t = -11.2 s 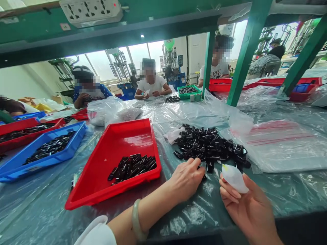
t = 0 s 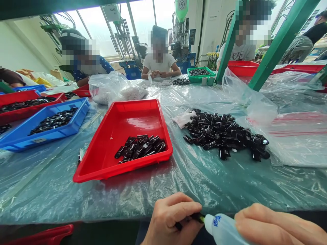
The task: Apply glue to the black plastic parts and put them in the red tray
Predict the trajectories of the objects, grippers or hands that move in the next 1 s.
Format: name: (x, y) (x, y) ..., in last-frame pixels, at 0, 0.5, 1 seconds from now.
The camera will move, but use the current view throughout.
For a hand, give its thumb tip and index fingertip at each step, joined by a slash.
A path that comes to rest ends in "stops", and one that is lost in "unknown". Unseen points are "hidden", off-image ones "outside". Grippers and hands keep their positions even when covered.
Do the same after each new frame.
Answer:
translucent glue bottle with yellow nozzle: hidden (258, 194) (239, 155)
black plastic part: (193, 218) (150, 171) (122, 141)

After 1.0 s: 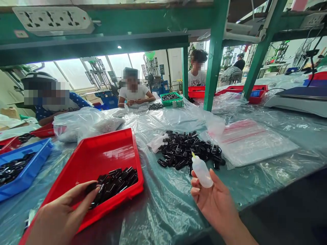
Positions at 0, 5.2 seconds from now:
left hand: (103, 189)/(99, 184) outside

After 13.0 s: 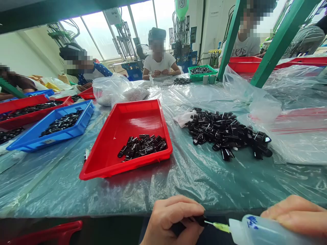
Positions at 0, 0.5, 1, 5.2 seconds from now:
black plastic part: (198, 219) (182, 198) hidden hidden
left hand: (194, 219)/(209, 214) (181, 199)/(188, 194) (154, 140)/(154, 137) (190, 228)/(208, 219)

